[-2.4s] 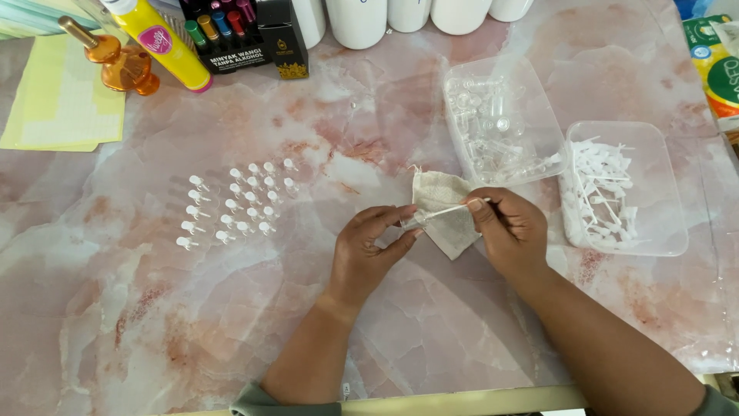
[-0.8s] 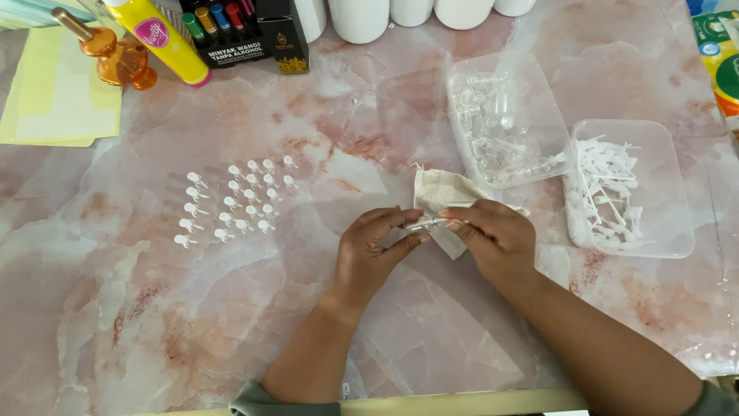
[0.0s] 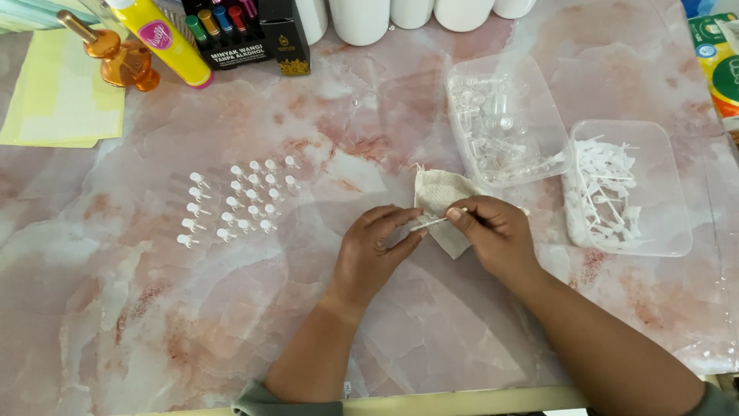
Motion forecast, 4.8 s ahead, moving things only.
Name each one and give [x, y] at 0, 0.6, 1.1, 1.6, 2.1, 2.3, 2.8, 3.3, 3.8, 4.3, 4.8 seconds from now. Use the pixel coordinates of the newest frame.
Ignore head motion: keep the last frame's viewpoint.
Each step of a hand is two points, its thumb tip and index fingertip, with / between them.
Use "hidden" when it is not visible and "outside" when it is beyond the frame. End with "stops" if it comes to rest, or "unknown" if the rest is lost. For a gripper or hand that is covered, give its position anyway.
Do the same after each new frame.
white cotton swab: [435, 222] [460, 200] [457, 198] [455, 193] [449, 200] [461, 193] [443, 215] [432, 218] [433, 221] [431, 228] [430, 233]
small clear glass vial: [419, 222] [412, 216] [412, 209] [412, 207] [410, 210] [413, 211] [415, 219] [414, 222] [416, 222] [416, 228] [413, 236]
left hand: [422, 232]/[418, 208] [418, 226]/[414, 204] [419, 222]/[411, 198] [421, 221]/[413, 199] [420, 221]/[416, 201] [419, 222]/[411, 198] [420, 226]/[418, 201] [421, 231]/[417, 207] [420, 227]/[418, 208] [424, 231]/[419, 213] [430, 244]/[420, 227]
right hand: [451, 206]/[446, 214] [483, 190]/[470, 194] [480, 189]/[469, 191] [476, 188]/[468, 186] [467, 195]/[462, 192] [486, 185]/[476, 184] [457, 208]/[457, 206] [450, 213]/[446, 213] [453, 211]/[445, 214] [450, 222]/[449, 213] [449, 218]/[446, 215]

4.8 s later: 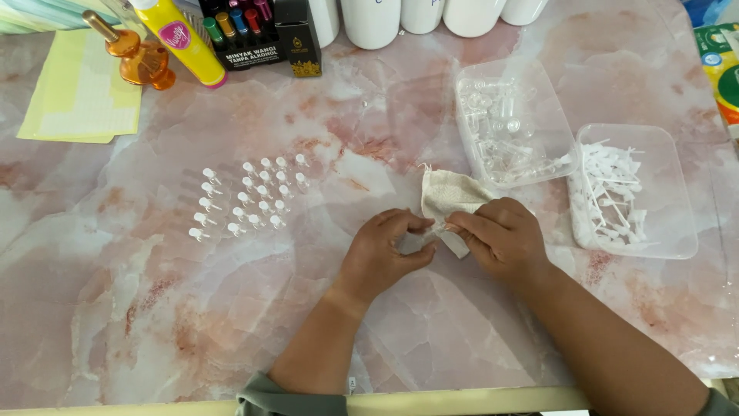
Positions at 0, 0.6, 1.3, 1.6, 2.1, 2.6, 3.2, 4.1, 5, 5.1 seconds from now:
white cotton swab: [436, 231] [434, 243] [432, 257] stops
small clear glass vial: [420, 235] [380, 189] [395, 200] [395, 201] hidden hidden [424, 221] hidden [422, 227] [420, 225]
off-white cloth: [455, 196] [455, 196] [474, 198] [475, 198] [457, 225] [466, 248] [467, 235] [460, 246] [462, 245] [469, 238]
left hand: [436, 242]/[427, 226] [389, 203]/[365, 169] [397, 220]/[391, 189] [398, 220]/[393, 188] [437, 234]/[422, 200] [438, 236]/[431, 199] [440, 243]/[420, 199] [444, 236]/[433, 207] [437, 242]/[398, 188] [431, 241]/[378, 183]
right hand: [456, 217]/[453, 214] [437, 230]/[419, 219] [430, 215]/[434, 189] [435, 212]/[437, 205] [443, 229]/[437, 213] [443, 219]/[444, 205] [443, 227]/[440, 213] [439, 231]/[445, 215] [440, 225]/[447, 213] [460, 223]/[466, 210]

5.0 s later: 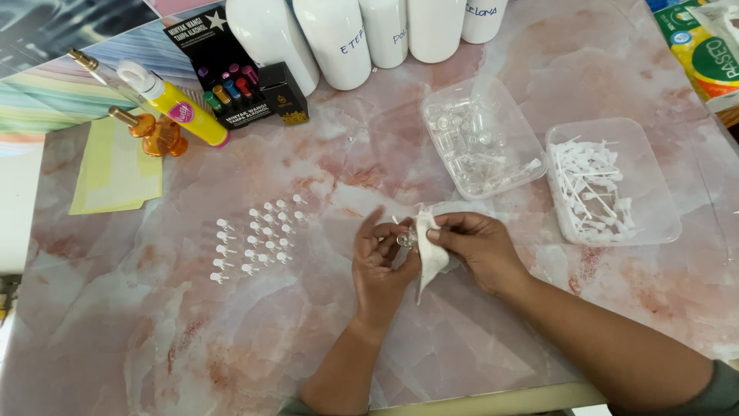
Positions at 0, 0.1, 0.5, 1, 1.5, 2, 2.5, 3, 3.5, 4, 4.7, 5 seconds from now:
small clear glass vial: [405, 239] [404, 238] [415, 244] [431, 252] [428, 250] [384, 229] [398, 240] [385, 225] [394, 225] hidden hidden hidden
off-white cloth: [430, 252] [431, 246] [431, 248] [438, 241] [438, 263] [460, 227] [483, 245] stops
left hand: [421, 251]/[379, 208] [417, 251]/[360, 206] [428, 262]/[381, 210] [432, 259]/[387, 218] [434, 257]/[377, 213] [394, 241]/[341, 202] [399, 245]/[363, 208] [382, 234]/[365, 203] [388, 238]/[371, 203] [448, 239]/[426, 200] [613, 154]/[582, 157] [632, 160]/[640, 173]
right hand: [424, 235]/[430, 223] [440, 231]/[444, 219] [432, 239]/[432, 227] [440, 229]/[437, 217] [435, 237]/[431, 227] [460, 218]/[460, 206] [402, 249]/[399, 228] [389, 230]/[387, 212] [400, 238]/[390, 210] [462, 210]/[454, 180] [580, 200]/[576, 195] [594, 194]/[587, 187]

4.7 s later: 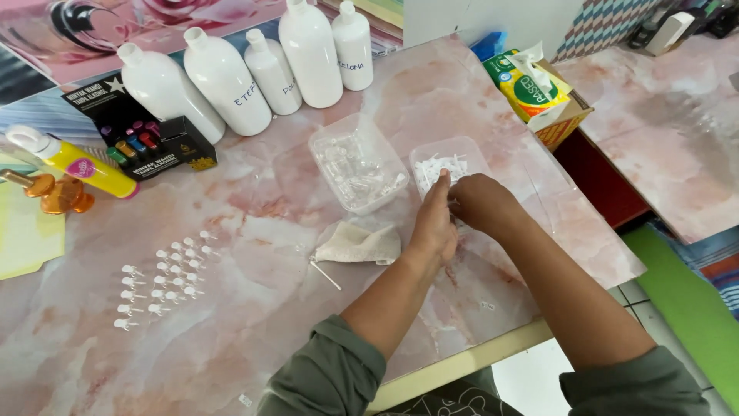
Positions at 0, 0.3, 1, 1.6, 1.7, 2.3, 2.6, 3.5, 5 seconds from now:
white vial cap with dipstick: hidden hidden [295, 231] [307, 247] [308, 245] [304, 246] [304, 246] [311, 252] [306, 248]
left hand: [447, 167]/[440, 173] [451, 169]/[466, 179] [290, 269]/[247, 238] [313, 259]/[308, 246] [312, 258]/[307, 244] [317, 263]/[302, 248] [307, 258]/[297, 246] stops
right hand: [453, 208]/[451, 205] [457, 201]/[451, 196] [296, 235]/[292, 224] [312, 249]/[308, 237] [308, 246]/[307, 235] [307, 246]/[308, 240] [308, 247]/[306, 241] [317, 243]/[316, 244] [308, 245]/[299, 239]

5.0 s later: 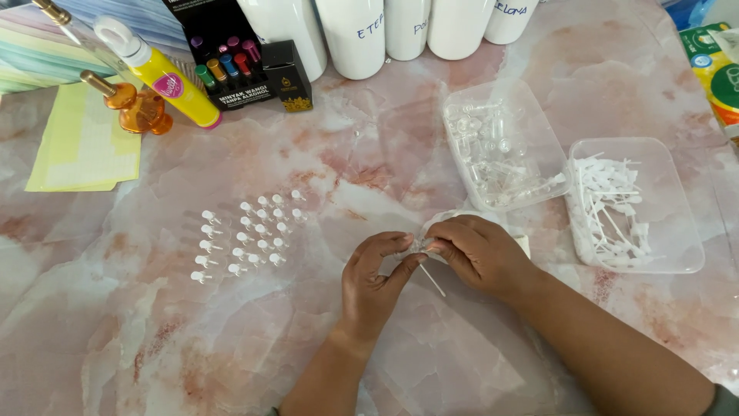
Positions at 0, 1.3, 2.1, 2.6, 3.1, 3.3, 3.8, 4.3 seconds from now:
white vial cap with dipstick: [427, 244] [403, 224] [429, 242] [430, 235] [432, 239] [432, 242] [428, 240] [417, 236]
left hand: [422, 254]/[407, 240] [415, 245]/[409, 224] [427, 258]/[419, 238] [424, 256]/[417, 234] [425, 262]/[422, 238] [426, 263]/[422, 239] [427, 260]/[421, 237] [409, 250]/[398, 232]
right hand: [432, 241]/[420, 231] [427, 252]/[420, 241] [431, 238]/[432, 232] [434, 242]/[432, 222] [435, 241]/[429, 232] [437, 241]/[429, 230] [435, 240]/[428, 228] [410, 247]/[410, 229]

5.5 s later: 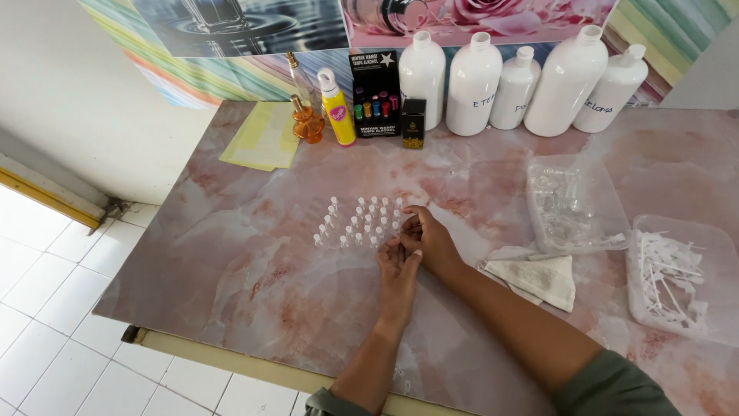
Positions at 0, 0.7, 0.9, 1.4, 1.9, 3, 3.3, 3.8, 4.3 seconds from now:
left hand: [420, 253]/[398, 241] [422, 252]/[401, 239] [423, 252]/[401, 239] [436, 247]/[417, 229] [531, 312]/[526, 291] [584, 241]/[562, 207] [604, 160]/[578, 173] [593, 164]/[570, 173] [494, 240]/[463, 205]
right hand: [402, 236]/[404, 211] [402, 235]/[402, 211] [402, 235]/[401, 210] [411, 224]/[407, 203] [524, 296]/[518, 264] [574, 244]/[585, 212] [586, 201]/[582, 190] [569, 209]/[572, 199] [517, 264]/[518, 250]

